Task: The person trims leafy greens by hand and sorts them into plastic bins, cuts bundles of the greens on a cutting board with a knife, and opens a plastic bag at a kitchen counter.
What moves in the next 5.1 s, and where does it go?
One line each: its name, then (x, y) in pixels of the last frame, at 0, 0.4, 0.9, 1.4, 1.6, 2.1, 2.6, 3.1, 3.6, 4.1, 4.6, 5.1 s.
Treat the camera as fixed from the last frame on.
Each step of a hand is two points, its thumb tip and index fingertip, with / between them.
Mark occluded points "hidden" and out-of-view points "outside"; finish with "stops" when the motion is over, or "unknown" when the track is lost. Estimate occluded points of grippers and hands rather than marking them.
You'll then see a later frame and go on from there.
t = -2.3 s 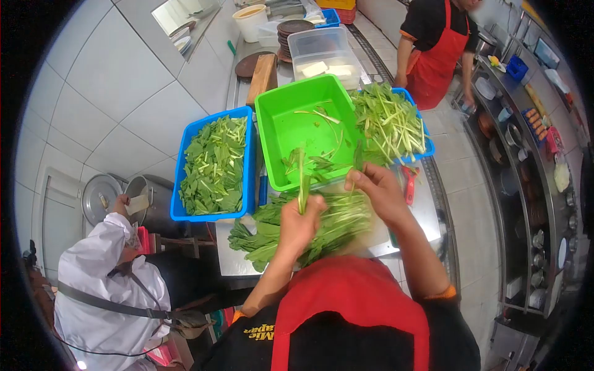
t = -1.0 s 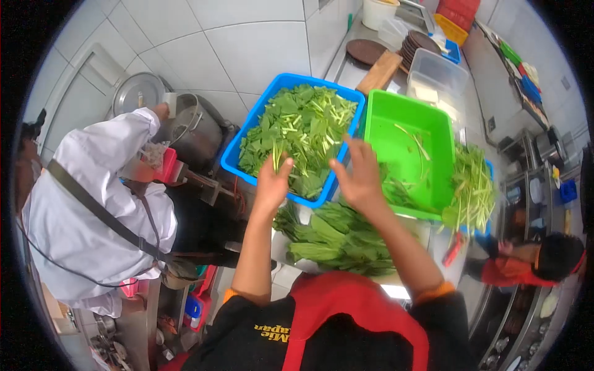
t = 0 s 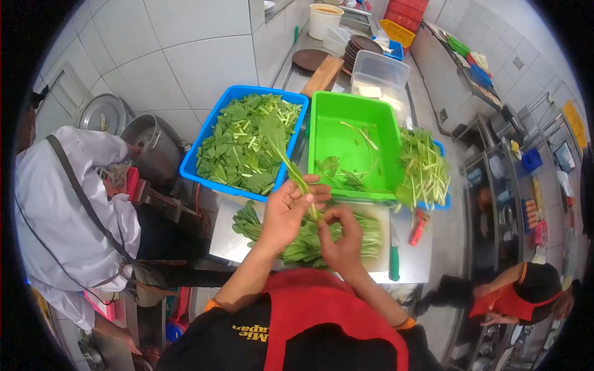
leafy green stalk: (293, 173) (302, 179) (293, 179) (287, 178) (292, 185) (297, 186) (312, 194) (325, 191) (366, 178) hidden hidden hidden
handful of leaf and stem scraps: (343, 174) (343, 174) (343, 174) (343, 174) (343, 174) (343, 174) (343, 174) (343, 174) (343, 174) (343, 174) (353, 178) (356, 173)
left hand: (313, 191)/(316, 173) (316, 189)/(322, 176) (322, 194)/(330, 185) (304, 183)/(312, 178) (319, 191)/(329, 187) (322, 197)/(331, 190) (317, 194)/(329, 192) (326, 204)/(330, 190) (321, 205)/(324, 192) (342, 169)/(342, 154) (330, 179)/(336, 164) (340, 181)/(346, 167)
right hand: (323, 215)/(326, 212) (331, 216)/(333, 210) (335, 210)/(339, 208) (370, 197)/(358, 203) (329, 206)/(333, 206) (337, 209)/(337, 212) (351, 205)/(347, 213) (336, 209)/(338, 207) (390, 191)/(383, 195) (381, 165)/(383, 167) (371, 188)/(370, 185) (369, 160)/(369, 157)

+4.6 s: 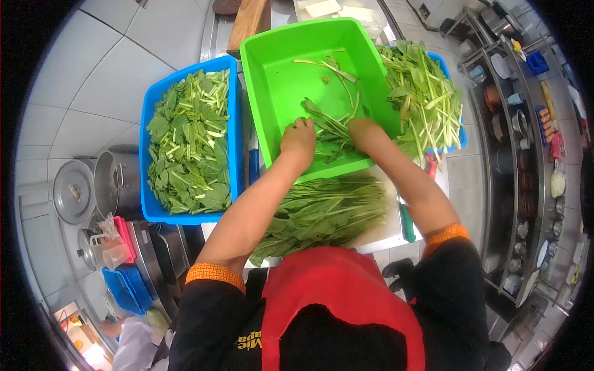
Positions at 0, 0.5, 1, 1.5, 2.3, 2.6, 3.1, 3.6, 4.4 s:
handful of leaf and stem scraps: (332, 133) (333, 129) (323, 136) (328, 142) (354, 149) (331, 149) (325, 144) (331, 122) (439, 97)
left hand: (302, 146)/(304, 123) (314, 148)/(317, 125) (308, 122)/(307, 97) (315, 160)/(335, 152) (340, 151)/(348, 123) (312, 155)/(318, 123) (319, 157)/(317, 133) (341, 128)/(339, 114) (425, 91)/(427, 74)
right hand: (359, 137)/(357, 132) (345, 106)/(345, 100) (336, 110)/(333, 106) (335, 74)/(327, 60) (354, 124)/(357, 105) (355, 148)/(355, 122) (338, 159)/(329, 129) (348, 131)/(347, 125) (464, 120)/(467, 102)

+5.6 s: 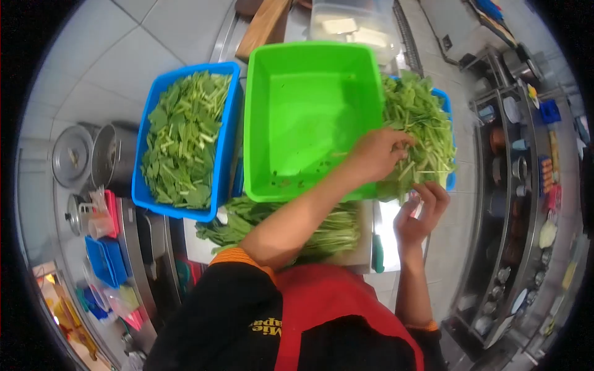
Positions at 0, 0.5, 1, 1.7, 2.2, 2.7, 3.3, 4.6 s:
left hand: (397, 147)/(401, 135) (245, 157)/(245, 146) (241, 159)/(249, 150) (253, 159)/(260, 149) (314, 180)/(319, 162) (340, 173)/(354, 166) (373, 152)/(373, 150) (348, 257)/(349, 255)
right hand: (416, 197)/(416, 180) (333, 165)/(330, 155) (290, 179)/(283, 179) (388, 99)/(378, 91) (350, 153)/(350, 155) (447, 135)/(451, 132) (469, 210)/(475, 205) (432, 209)/(433, 208)

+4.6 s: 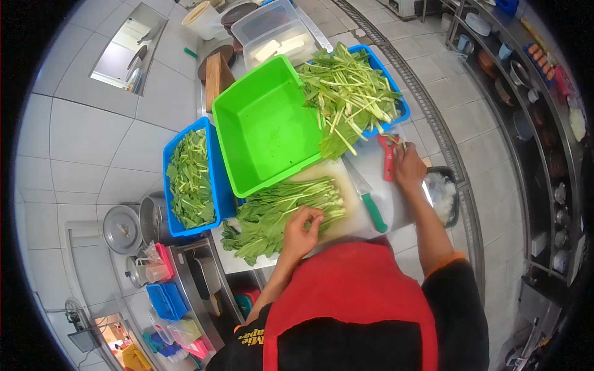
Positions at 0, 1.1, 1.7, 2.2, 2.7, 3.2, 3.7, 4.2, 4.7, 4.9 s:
green-handled knife: (365, 195) (365, 195) (365, 195) (364, 190) (362, 202) (362, 205) (362, 202) (347, 203) (328, 225) (331, 224)
left hand: (319, 215)/(318, 214) (281, 227)/(284, 225) (214, 219)/(212, 214) (266, 213)/(267, 205) (310, 199)/(304, 181) (313, 190)/(312, 187) (319, 202)/(310, 178) (322, 228)/(311, 181) (321, 226)/(309, 183) (319, 223)/(308, 183)
right hand: (403, 146)/(407, 145) (403, 107)/(403, 101) (367, 198)/(366, 195) (372, 215)/(374, 196) (364, 223)/(370, 216) (366, 228)/(372, 221) (371, 227)/(376, 224) (352, 231)/(358, 226) (333, 256)/(343, 254) (333, 255)/(342, 254)

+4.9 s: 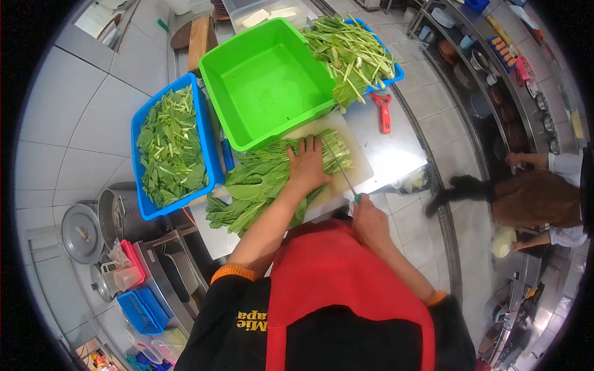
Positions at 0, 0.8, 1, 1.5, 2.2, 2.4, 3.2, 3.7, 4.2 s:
green-handled knife: (343, 173) (353, 185) (327, 168) (295, 338) (310, 309) (307, 341) outside hidden hidden
left hand: (329, 175)/(316, 133) (328, 173)/(313, 136) (327, 181)/(307, 145) (367, 316)/(365, 317) (401, 338)/(400, 335) (398, 364)/(396, 361) outside outside outside
right hand: (354, 202)/(362, 201) (361, 202)/(366, 198) (338, 196)/(338, 187) (303, 341)/(290, 334) (321, 304)/(320, 300) (313, 338)/(311, 335) outside outside outside

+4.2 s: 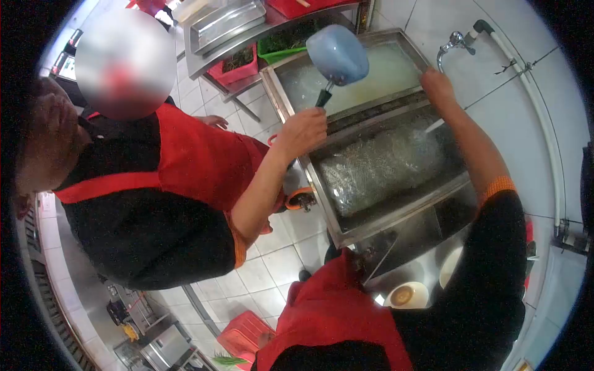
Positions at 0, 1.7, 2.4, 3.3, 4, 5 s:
left hand: (267, 322)/(271, 321) (236, 288)/(235, 285) (257, 351)/(256, 345) (249, 344)/(249, 342) (255, 342)/(257, 340) outside
right hand: (429, 78)/(429, 78) (325, 358)/(329, 358) (319, 370)/(320, 370) (326, 368)/(325, 370) (330, 357)/(335, 359) (340, 364)/(343, 361)

